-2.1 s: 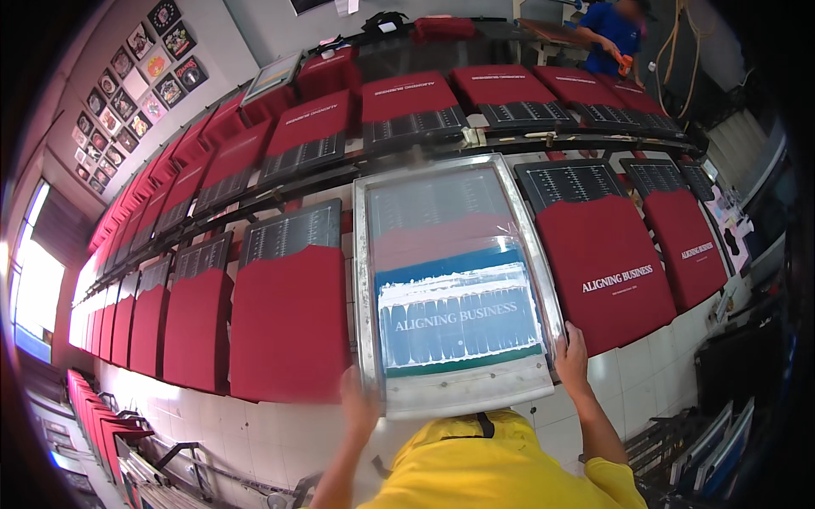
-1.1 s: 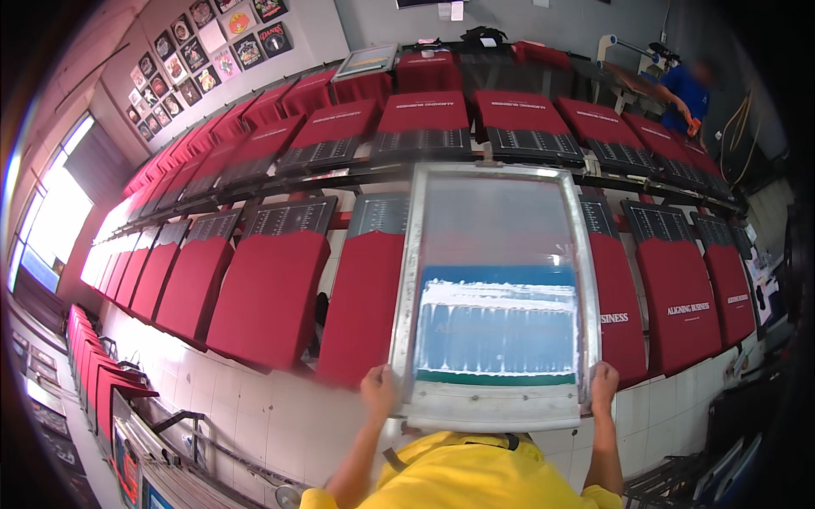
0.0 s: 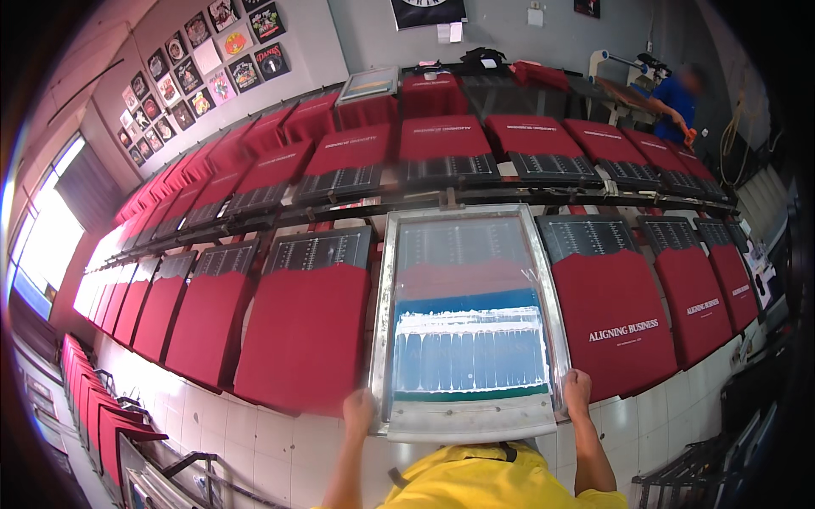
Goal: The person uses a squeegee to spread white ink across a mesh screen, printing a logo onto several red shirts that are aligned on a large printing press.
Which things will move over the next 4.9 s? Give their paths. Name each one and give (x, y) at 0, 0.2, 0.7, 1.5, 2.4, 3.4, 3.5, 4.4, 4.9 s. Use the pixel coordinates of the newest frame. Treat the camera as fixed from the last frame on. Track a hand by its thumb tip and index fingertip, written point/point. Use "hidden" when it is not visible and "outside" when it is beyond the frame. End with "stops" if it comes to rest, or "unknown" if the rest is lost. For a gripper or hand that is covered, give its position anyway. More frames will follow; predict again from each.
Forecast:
metal squeegee with green blade: (471, 416) (473, 417) (470, 416) (472, 390) (474, 340) (472, 388) (471, 390) (467, 344) (470, 418)
left hand: (368, 390)/(373, 400) (368, 391)/(371, 398) (368, 393)/(367, 390) (464, 435)/(476, 444) (461, 435)/(464, 446) (399, 399)/(409, 387) (397, 399)/(407, 386) (399, 346)/(403, 342) (400, 422)/(408, 409)
right hand: (573, 372)/(569, 377) (572, 372)/(568, 378) (564, 373)/(566, 368) (501, 398)/(494, 387) (502, 344)/(496, 334) (540, 393)/(537, 384) (540, 393)/(537, 384) (534, 343)/(531, 338) (539, 414)/(535, 402)

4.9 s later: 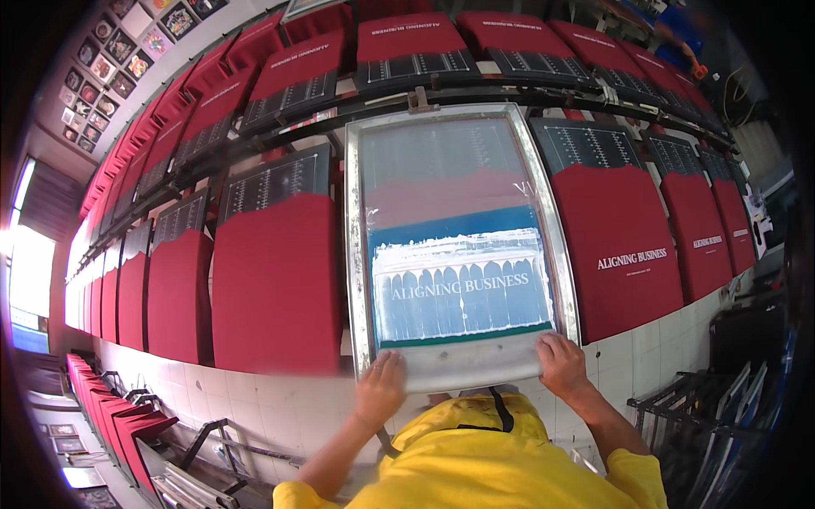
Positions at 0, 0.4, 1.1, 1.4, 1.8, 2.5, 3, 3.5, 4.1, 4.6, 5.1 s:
aluminium-framed mesh printing screen: (451, 237) (451, 237) (451, 237) (451, 237) (452, 233) (448, 232) (388, 239) (289, 267) (277, 260) stops
metal squeegee with green blade: (469, 361) (462, 286) (468, 359) (469, 364) (467, 359) (471, 358) (403, 376) (309, 377) (298, 369) (301, 368) (278, 376)
left hand: (391, 375)/(398, 361) (386, 301)/(389, 291) (391, 377)/(400, 361) (403, 390)/(406, 363) (356, 351)/(354, 344) (356, 340)/(356, 336) (289, 341)/(294, 338) (225, 346)/(232, 344) (221, 337)/(227, 339) (226, 337)/(231, 337) (235, 391)/(236, 373)
right hand: (544, 355)/(540, 342) (539, 283)/(533, 273) (536, 359)/(536, 342) (519, 374)/(532, 345) (571, 305)/(571, 302) (573, 292)/(567, 306) (537, 321)/(537, 332) (415, 332)/(418, 339) (398, 326)/(402, 330) (399, 324)/(403, 327) (355, 404)/(337, 371)

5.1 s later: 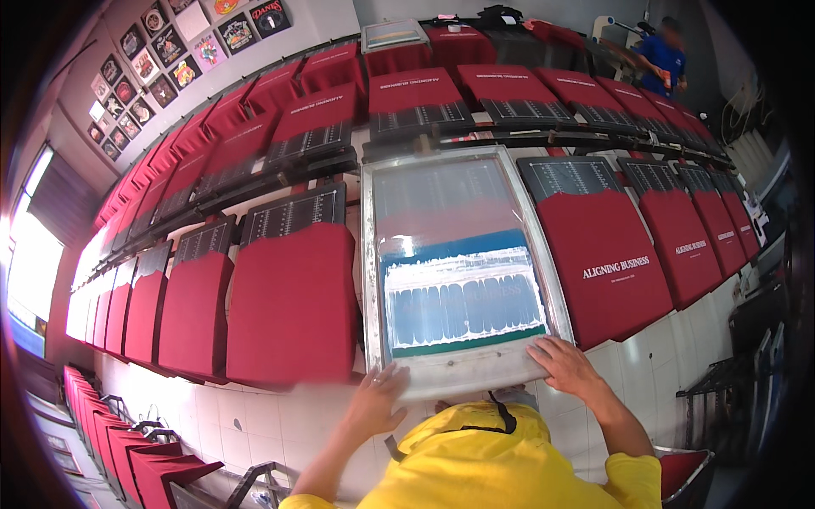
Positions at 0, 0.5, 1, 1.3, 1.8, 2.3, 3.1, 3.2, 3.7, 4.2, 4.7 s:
aluminium-framed mesh printing screen: (455, 258) (455, 258) (455, 258) (455, 258) (455, 258) (455, 258) (455, 258) (455, 258) (452, 258) (449, 257) (362, 272)
metal squeegee with green blade: (469, 370) (469, 357) (460, 319) (458, 291) (468, 364) (458, 291) (470, 367) (470, 367) (473, 370) (476, 370) (381, 391)
left hand: (403, 403)/(407, 379) (395, 376)/(403, 359) (390, 343)/(398, 321) (385, 310)/(392, 294) (397, 383)/(405, 364) (388, 306)/(394, 295) (405, 394)/(412, 367) (408, 394)/(412, 367) (366, 358)/(366, 352) (362, 350)/(362, 344) (278, 361)/(280, 357)
right hand: (545, 381)/(534, 349) (547, 357)/(543, 345) (532, 314)/(527, 306) (527, 286)/(522, 278) (541, 354)/(536, 341) (530, 286)/(525, 278) (527, 379)/(533, 349) (525, 378)/(533, 348) (565, 312)/(564, 310) (570, 310)/(567, 316) (496, 335)/(495, 333)

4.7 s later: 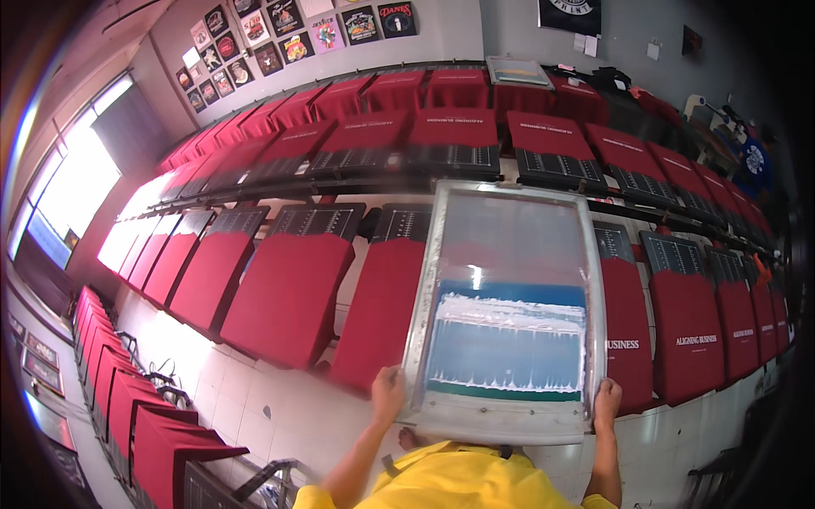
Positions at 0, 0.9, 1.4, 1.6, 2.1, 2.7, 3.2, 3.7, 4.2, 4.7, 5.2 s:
aluminium-framed mesh printing screen: (512, 302) (438, 295) stops
metal squeegee with green blade: (503, 419) (424, 399) (421, 402) (421, 400) (416, 399) (433, 334) (435, 305) (423, 384) (418, 380) (414, 395) (430, 329)
left hand: (400, 372)/(399, 368) (331, 348)/(333, 348) (331, 348)/(331, 350) (332, 351)/(334, 352) (378, 426)/(386, 429) (402, 411)/(407, 425) (400, 414)/(403, 426) (400, 414)/(404, 429) (358, 373)/(365, 363) (350, 381)/(359, 365) (367, 324)/(373, 312)
right hand: (606, 381)/(601, 380) (531, 373)/(528, 376) (529, 372)/(525, 377) (530, 371)/(527, 375) (442, 429)/(432, 397) (450, 348)/(444, 336) (455, 320)/(458, 308) (442, 396)/(440, 387) (476, 396)/(470, 377) (480, 413)/(479, 403) (495, 345)/(492, 334)

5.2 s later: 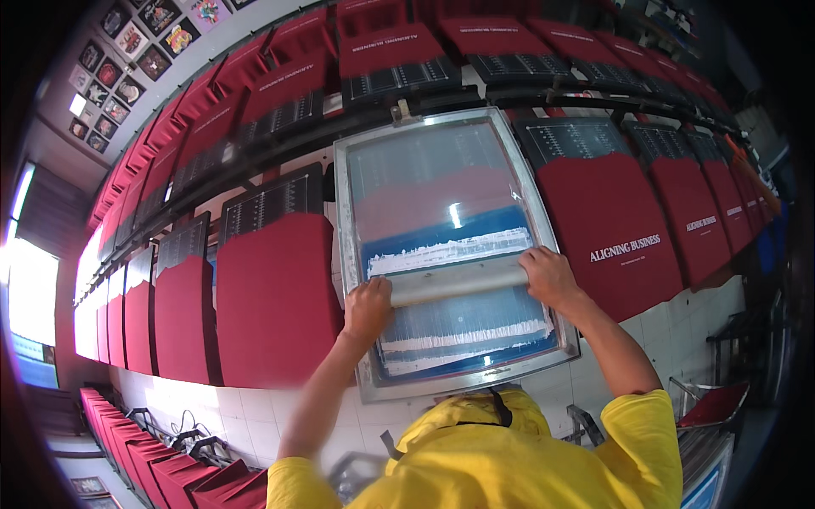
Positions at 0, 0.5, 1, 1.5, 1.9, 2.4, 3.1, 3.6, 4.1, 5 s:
metal squeegee with green blade: (453, 281) (470, 359) (457, 302) (463, 305) (467, 361) (468, 360) (468, 366) stops
left hand: (383, 303)/(385, 287) (394, 376)/(398, 359) (386, 326)/(389, 308) (381, 334)/(387, 316) (397, 395)/(404, 369) (374, 369)/(359, 351) (348, 352)/(353, 353) (349, 358)/(353, 356) (340, 369)/(345, 370) (345, 367)/(345, 370)
right hand: (533, 277)/(527, 267) (548, 352)/(541, 336) (536, 298)/(532, 287) (545, 302)/(538, 291) (534, 368)/(537, 348) (558, 318)/(569, 301) (565, 293)/(560, 301) (577, 296)/(573, 304) (571, 289)/(566, 299) (564, 286)/(559, 294)

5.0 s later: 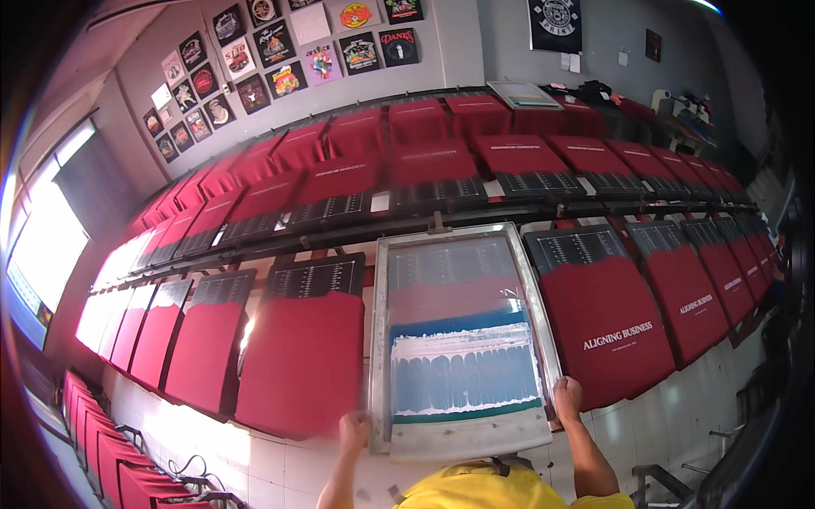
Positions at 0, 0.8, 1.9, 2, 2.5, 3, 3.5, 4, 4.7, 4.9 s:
metal squeegee with green blade: (470, 435) (469, 425) (464, 374) (467, 402) (463, 406) (460, 362) (468, 429) (469, 436) stops
left hand: (369, 413)/(367, 417) (395, 438)/(404, 424) (394, 389)/(401, 373) (394, 417)/(401, 399) (394, 418)/(401, 397) (390, 372)/(399, 362) (400, 448)/(410, 428) (378, 425)/(370, 412) (362, 407)/(366, 410) (361, 411)/(365, 413)
right hand: (563, 377)/(559, 384) (541, 423)/(533, 408) (535, 370)/(529, 363) (540, 397)/(534, 387) (533, 395)/(528, 388) (533, 357)/(528, 352) (526, 444)/(532, 416) (562, 387)/(566, 377) (572, 384)/(570, 393) (573, 381)/(570, 387)

